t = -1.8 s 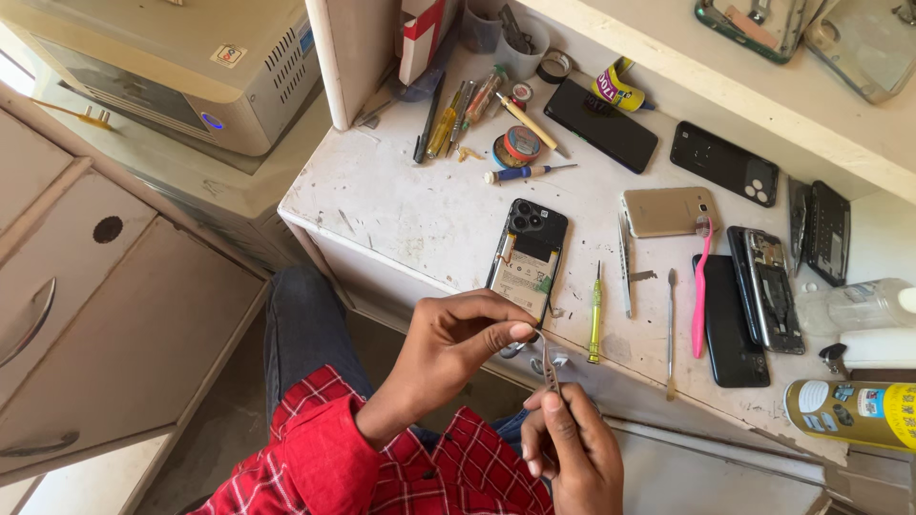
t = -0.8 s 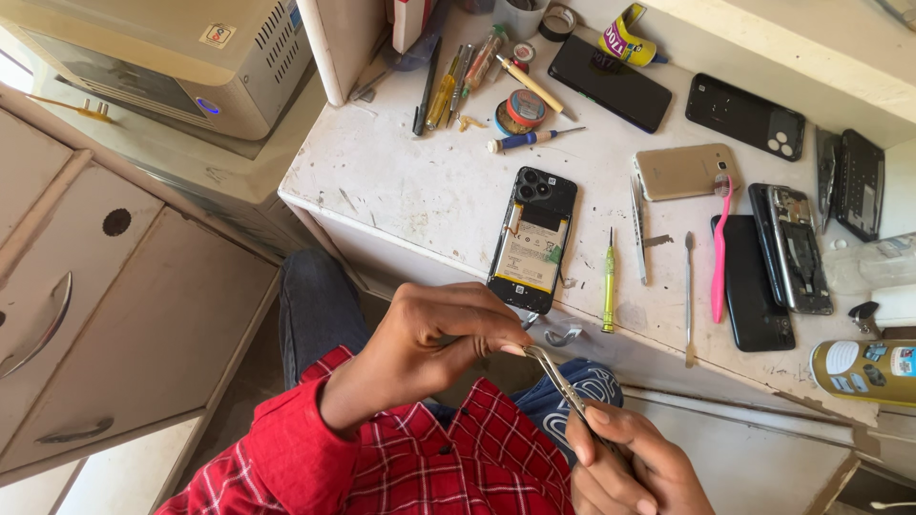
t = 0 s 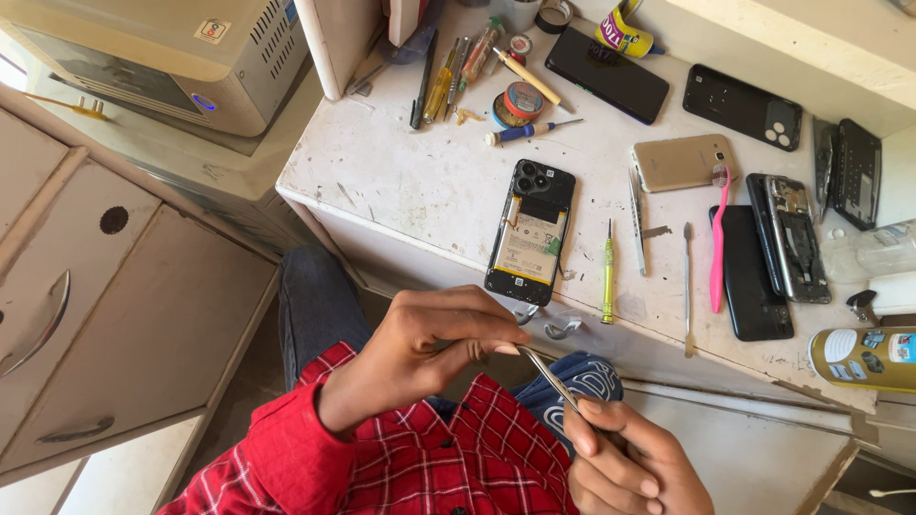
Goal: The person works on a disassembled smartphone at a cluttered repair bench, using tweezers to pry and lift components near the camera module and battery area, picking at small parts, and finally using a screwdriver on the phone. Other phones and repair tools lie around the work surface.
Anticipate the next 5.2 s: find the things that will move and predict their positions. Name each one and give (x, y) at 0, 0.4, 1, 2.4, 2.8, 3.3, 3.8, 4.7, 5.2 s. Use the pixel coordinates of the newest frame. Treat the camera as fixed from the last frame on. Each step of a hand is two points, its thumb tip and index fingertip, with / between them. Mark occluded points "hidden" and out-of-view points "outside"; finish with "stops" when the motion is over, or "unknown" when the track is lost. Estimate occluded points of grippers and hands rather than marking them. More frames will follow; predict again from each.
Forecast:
curved metal tweezers: (564, 392) (560, 383) (546, 393) (634, 220) (631, 223) (643, 250) (643, 247) (635, 246) (672, 261)
opened black smartphone with exposed battery: (531, 232) (531, 232) (531, 232) (531, 232) (531, 232) (530, 236) (512, 241) (508, 240) (519, 237)
left hand: (502, 351)/(523, 333) (508, 347)/(521, 331) (514, 371)/(529, 361) (554, 244)/(557, 187) (554, 253)/(554, 201) (544, 236)/(546, 199) (546, 206)/(536, 177) (541, 200)/(524, 169) (482, 174)/(481, 163)
right hand: (592, 403)/(595, 442) (586, 390)/(588, 428) (577, 401)/(590, 441) (616, 212)/(610, 207) (612, 217)/(609, 210) (628, 244)/(621, 236) (631, 240)/(623, 233) (622, 237)/(615, 230) (659, 252)/(654, 241)

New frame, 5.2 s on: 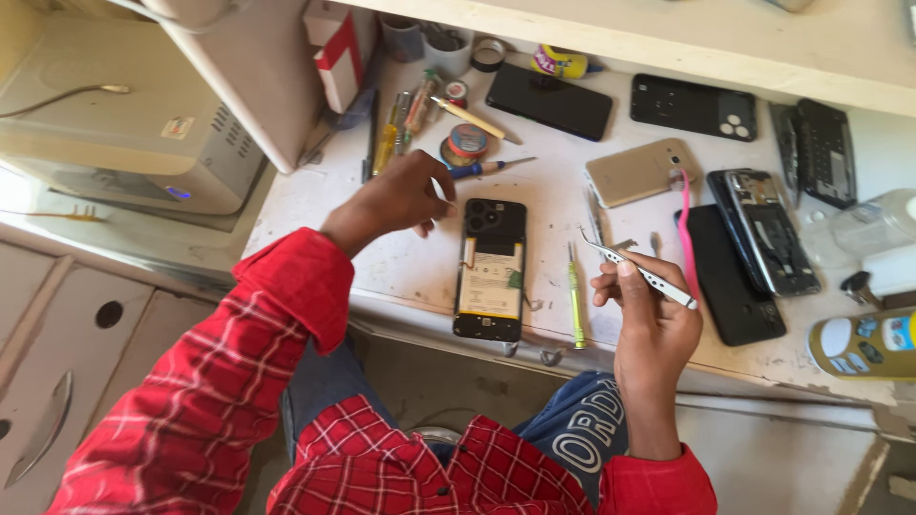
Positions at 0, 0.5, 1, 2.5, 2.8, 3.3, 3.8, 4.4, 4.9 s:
curved metal tweezers: (643, 275) (625, 277) (617, 272) (640, 305) (629, 299) (622, 252) (592, 232) (577, 229) (578, 227)
left hand: (452, 213)/(450, 202) (473, 229)/(481, 192) (475, 244)/(517, 224) (491, 254)/(500, 213) (504, 251)/(514, 204) (517, 273)/(513, 245) (555, 291)/(525, 234) (560, 290)/(538, 236) (562, 292)/(538, 238)
right hand: (628, 268)/(622, 257) (612, 274)/(605, 262) (605, 270)/(597, 259) (628, 303)/(622, 287) (617, 297)/(610, 282) (609, 250)/(601, 242) (576, 229)/(571, 225) (562, 229)/(561, 224) (564, 229)/(561, 225)

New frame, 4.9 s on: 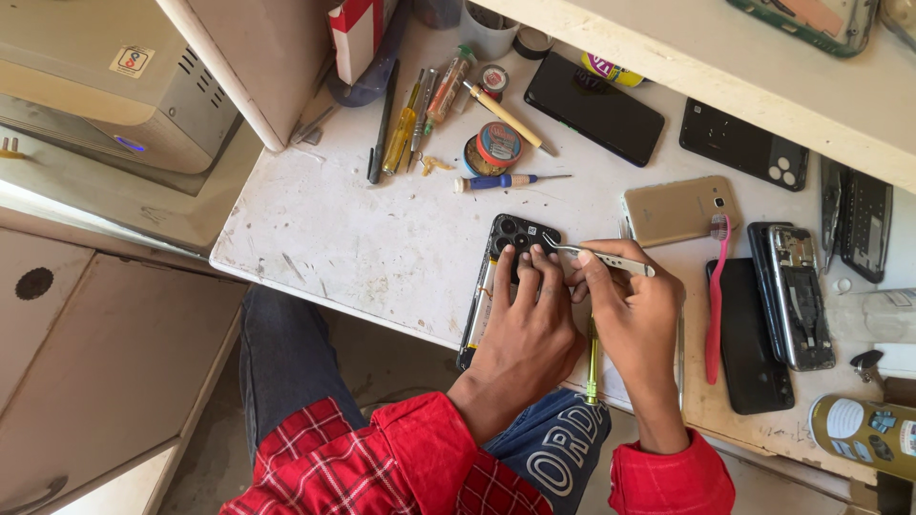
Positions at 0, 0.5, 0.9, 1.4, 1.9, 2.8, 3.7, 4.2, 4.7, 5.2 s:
right hand: (584, 258)/(580, 252) (583, 254)/(582, 244) (582, 255)/(580, 248) (601, 261)/(597, 251) (757, 168)/(760, 160) (760, 135)/(747, 137) (797, 115)/(782, 119) (822, 94)/(812, 88) (869, 72)/(867, 44) (878, 74)/(869, 53)

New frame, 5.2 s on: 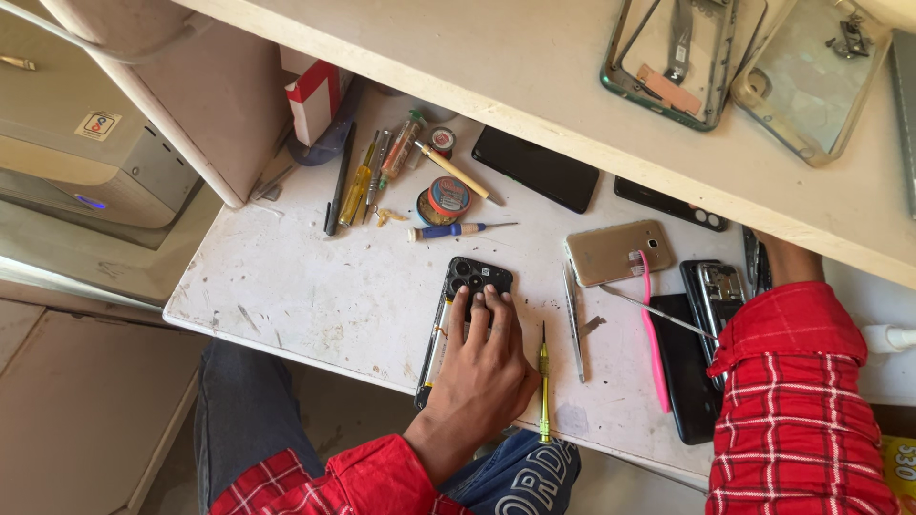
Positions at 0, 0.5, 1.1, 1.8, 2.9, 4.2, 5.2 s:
curved metal tweezers: hidden hidden hidden (619, 264) (532, 265) (535, 233) (473, 237)
right hand: (777, 130)/(769, 112) (763, 132)/(756, 121) (751, 132)/(742, 127) (596, 272)/(588, 263) (522, 267)/(515, 263) (532, 240)/(521, 238) (469, 248)/(463, 240)

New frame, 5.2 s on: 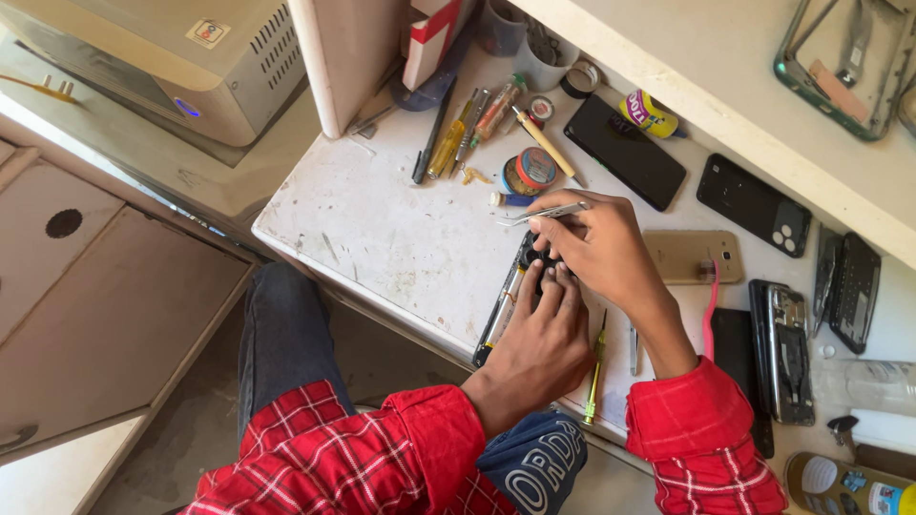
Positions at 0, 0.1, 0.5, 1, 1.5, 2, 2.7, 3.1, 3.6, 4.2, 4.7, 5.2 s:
curved metal tweezers: (545, 213) (541, 211) (529, 207) (528, 202) (537, 184) (590, 215) (592, 251) (588, 264) (590, 266) (595, 260) (597, 257) (603, 254)
right hand: (540, 223)/(534, 214) (536, 219)/(529, 211) (523, 214)/(519, 204) (525, 213)/(519, 201) (525, 198)/(520, 193) (580, 224)/(573, 216) (576, 248)/(575, 235) (570, 255)/(569, 240) (573, 258)/(569, 241) (579, 260)/(576, 240) (582, 261)/(581, 238) (590, 252)/(586, 237)

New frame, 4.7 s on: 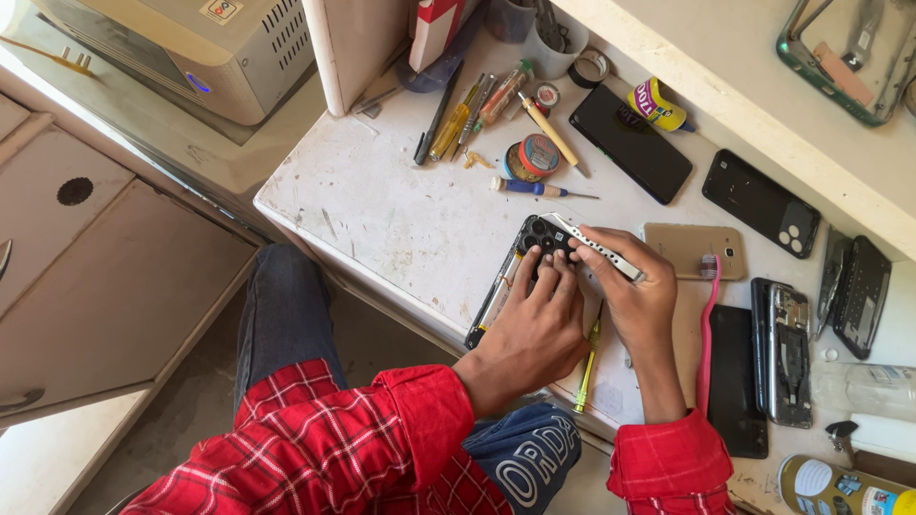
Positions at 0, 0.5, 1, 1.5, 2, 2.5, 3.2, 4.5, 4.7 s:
right hand: (582, 252)/(582, 229) (590, 243)/(587, 228) (584, 239)/(579, 226) (581, 238)/(579, 224) (580, 241)/(578, 226) (591, 234)/(584, 222) (585, 234)/(581, 223) (576, 253)/(573, 233) (577, 253)/(574, 233)

